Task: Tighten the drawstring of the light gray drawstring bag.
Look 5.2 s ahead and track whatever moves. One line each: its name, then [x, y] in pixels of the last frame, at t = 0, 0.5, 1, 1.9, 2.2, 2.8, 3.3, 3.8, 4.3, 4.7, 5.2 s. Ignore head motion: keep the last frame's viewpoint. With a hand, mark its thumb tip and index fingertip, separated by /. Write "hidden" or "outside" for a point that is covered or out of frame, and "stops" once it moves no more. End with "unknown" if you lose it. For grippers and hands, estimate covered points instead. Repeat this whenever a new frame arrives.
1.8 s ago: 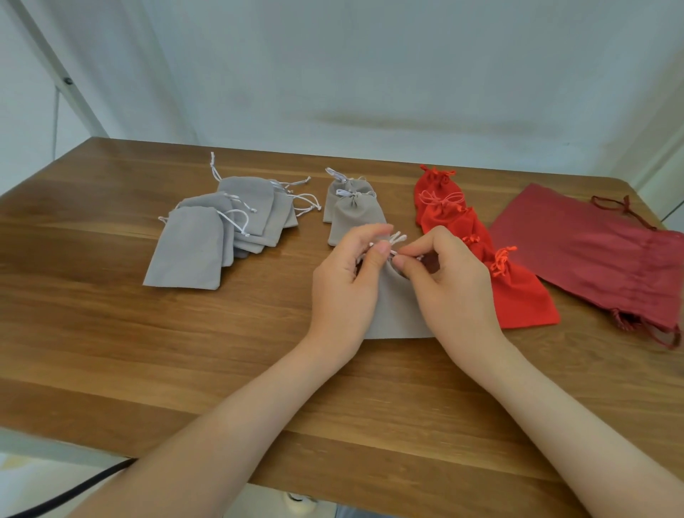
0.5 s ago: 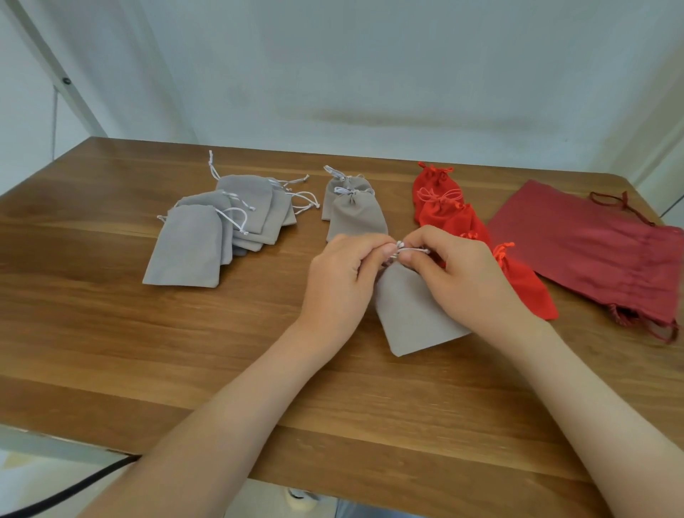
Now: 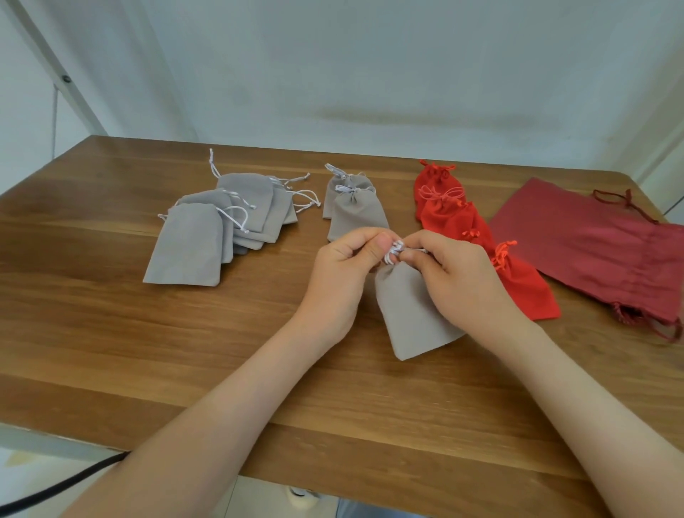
light gray drawstring bag: [413, 311] [429, 321] [414, 320] [410, 320] [400, 320] [395, 309] [395, 284] [361, 248] [344, 238] [350, 223] [350, 223]
light gray drawstring bag: [187, 247] [187, 247] [187, 247] [187, 247] [187, 247] [187, 247] [187, 247] [187, 247] [200, 236] [198, 232] [383, 281]
left hand: [392, 236]/[407, 242] [404, 263]/[413, 260] [395, 264]/[387, 268] [397, 257]/[404, 249] [390, 251]/[388, 226] [389, 238]/[384, 237] [357, 241]/[364, 245] [340, 204]/[326, 189] [192, 239]/[152, 217] [199, 227]/[195, 213] [347, 198]/[323, 152]
right hand: [402, 250]/[391, 258] [407, 258]/[394, 268] [405, 261]/[399, 273] [403, 251]/[389, 255] [402, 248]/[397, 261] [401, 236]/[396, 253] [417, 233]/[410, 242] [372, 226]/[385, 192] [375, 228]/[367, 212] [353, 221]/[350, 184] [398, 243]/[382, 236]

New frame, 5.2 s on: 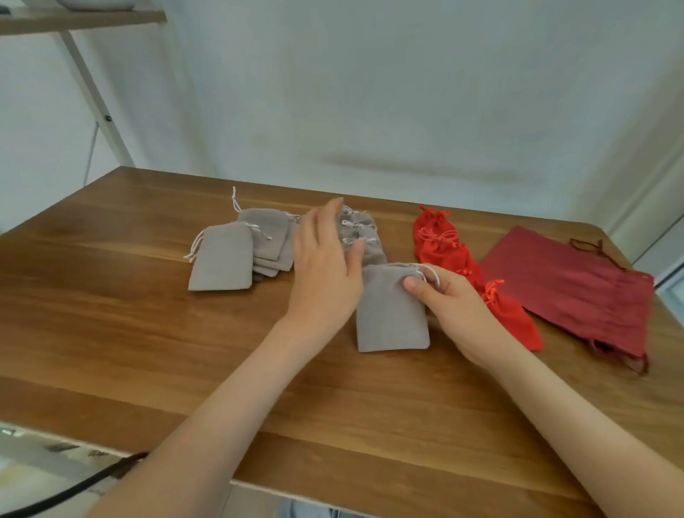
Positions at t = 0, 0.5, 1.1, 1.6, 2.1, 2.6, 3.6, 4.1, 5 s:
light gray drawstring bag: [391, 310] [398, 327] [416, 318] [430, 343] [426, 351] [421, 343] [413, 349] [415, 334] [396, 332]
left hand: [363, 237]/[344, 198] [372, 255]/[363, 288] [382, 282]/[374, 301] [398, 278]/[371, 302] [395, 279]/[393, 282] [403, 274]/[407, 295] [411, 299]/[401, 308] [400, 283]/[404, 286] [390, 268]/[406, 289]
right hand: [405, 277]/[391, 271] [426, 272]/[411, 283] [455, 268]/[440, 244] [394, 308]/[401, 306] [400, 284]/[388, 303] [401, 286]/[410, 283] [409, 286]/[406, 285] [410, 278]/[407, 266] [404, 289]/[402, 302]

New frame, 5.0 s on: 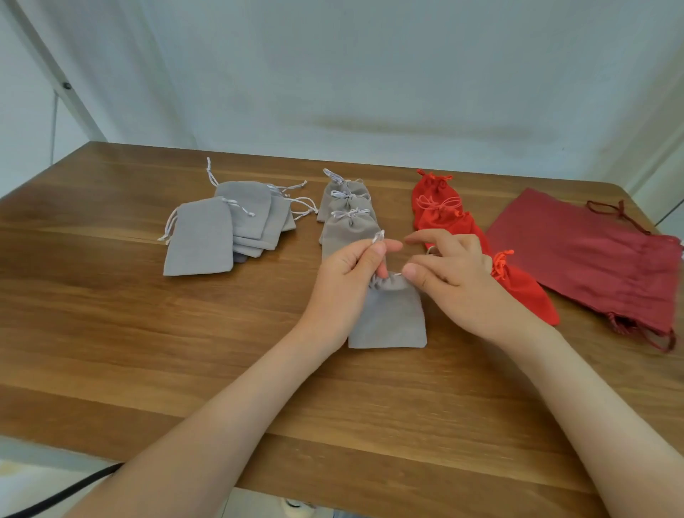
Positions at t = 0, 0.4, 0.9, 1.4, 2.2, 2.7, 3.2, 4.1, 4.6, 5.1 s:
light gray drawstring bag: [388, 315] [400, 320] [397, 322] [404, 322] [406, 324] [397, 327] [391, 320] [395, 315] [396, 324] [401, 325]
left hand: [381, 243]/[399, 266] [389, 253]/[393, 252] [389, 251]/[399, 253] [383, 253]/[406, 264] [394, 254]/[402, 269] [399, 256]/[408, 277] [389, 250]/[398, 269] [393, 247]/[387, 274] [394, 271]/[397, 274] [381, 262]/[374, 278]
right hand: [397, 266]/[396, 280] [403, 277]/[418, 290] [405, 262]/[394, 270] [400, 261]/[388, 261] [405, 267]/[401, 264] [413, 258]/[403, 259] [386, 275]/[382, 276] [392, 263]/[380, 274] [398, 266]/[394, 286] [403, 253]/[406, 283]

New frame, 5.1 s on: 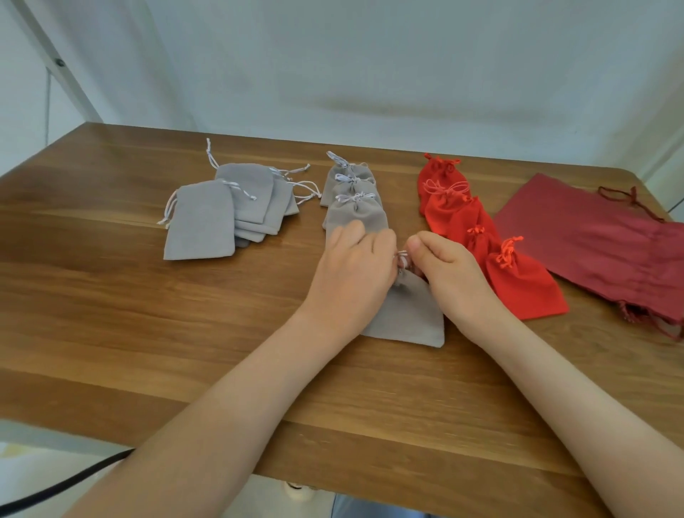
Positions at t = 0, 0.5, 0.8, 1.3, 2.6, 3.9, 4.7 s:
light gray drawstring bag: [406, 311] [409, 309] [410, 308] [424, 280] [333, 249] [377, 209] [377, 209]
light gray drawstring bag: [201, 221] [201, 221] [201, 221] [201, 221] [201, 221] [399, 266] [383, 280]
left hand: [386, 247]/[379, 263] [396, 237]/[395, 257] [399, 240]/[393, 249] [372, 235]/[376, 240] [261, 247]/[247, 216] [365, 218]/[371, 196] [346, 198]/[335, 244]
right hand: [409, 238]/[413, 268] [405, 243]/[394, 254] [407, 243]/[401, 256] [422, 233]/[418, 241] [366, 241]/[364, 216] [403, 240]/[386, 225] [433, 218]/[410, 231]

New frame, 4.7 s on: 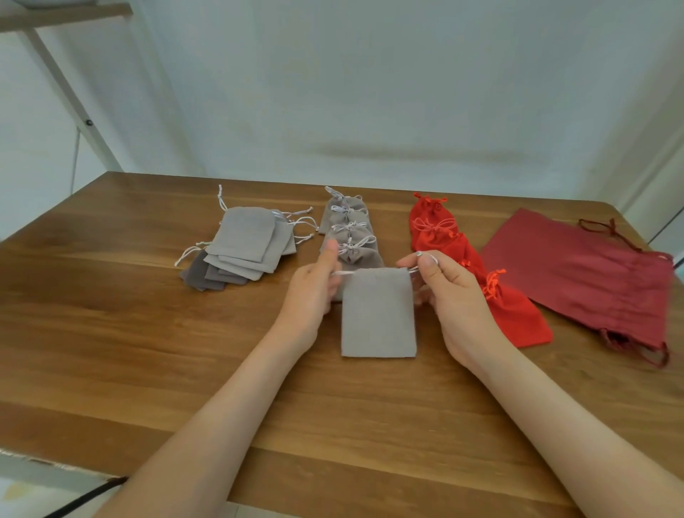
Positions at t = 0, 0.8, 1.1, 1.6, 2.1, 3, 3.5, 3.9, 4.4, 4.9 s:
light gray drawstring bag: [378, 313] [396, 287] [379, 308] [388, 351] [383, 350] [384, 317] [382, 346] [383, 349] [382, 340] [381, 334]
left hand: [341, 238]/[331, 282] [344, 247]/[349, 274] [344, 251]/[359, 269] [360, 264]/[369, 279] [376, 269]/[390, 269] [381, 266]/[395, 270] [390, 283]/[394, 304] [384, 291]/[375, 316] [377, 284]/[379, 297] [381, 276]/[398, 286]
right hand: [420, 255]/[400, 267] [423, 250]/[423, 243] [371, 295]/[370, 289] [364, 296]/[363, 293] [372, 290]/[359, 286] [394, 274]/[381, 263] [393, 276]/[372, 272] [378, 285]/[384, 291] [380, 283]/[381, 277] [373, 306]/[388, 304]

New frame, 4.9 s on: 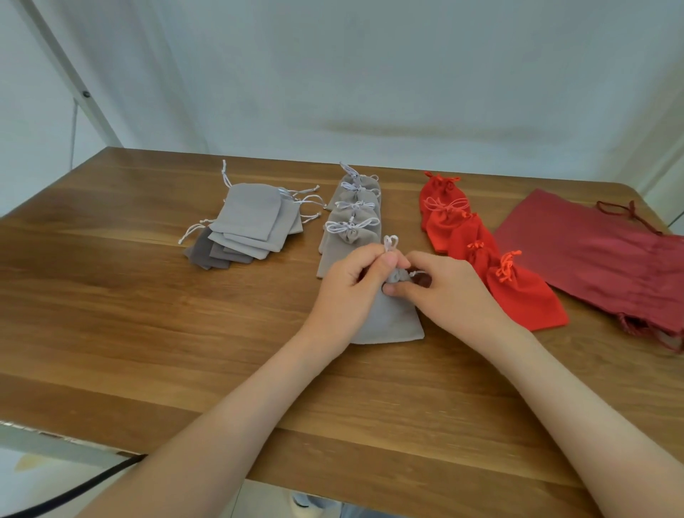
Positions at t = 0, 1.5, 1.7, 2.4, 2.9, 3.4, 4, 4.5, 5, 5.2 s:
light gray drawstring bag: [390, 315] [388, 313] [389, 317] [393, 321] [396, 320] [391, 318] [389, 315] [394, 315] [409, 327] [400, 323]
left hand: [392, 255]/[409, 266] [377, 251]/[387, 274] [381, 250]/[396, 260] [389, 262]/[400, 271] [391, 256]/[395, 276] [385, 251]/[390, 274] [385, 252]/[395, 272] [387, 250]/[401, 246] [360, 233]/[368, 229] [367, 245]/[376, 240]
right hand: [382, 287]/[398, 285] [399, 252]/[391, 256] [415, 240]/[405, 257] [389, 276]/[378, 264] [390, 277]/[381, 261] [394, 261]/[387, 235] [393, 255]/[382, 254] [431, 261]/[403, 240] [387, 273]/[383, 275] [380, 276]/[382, 273]

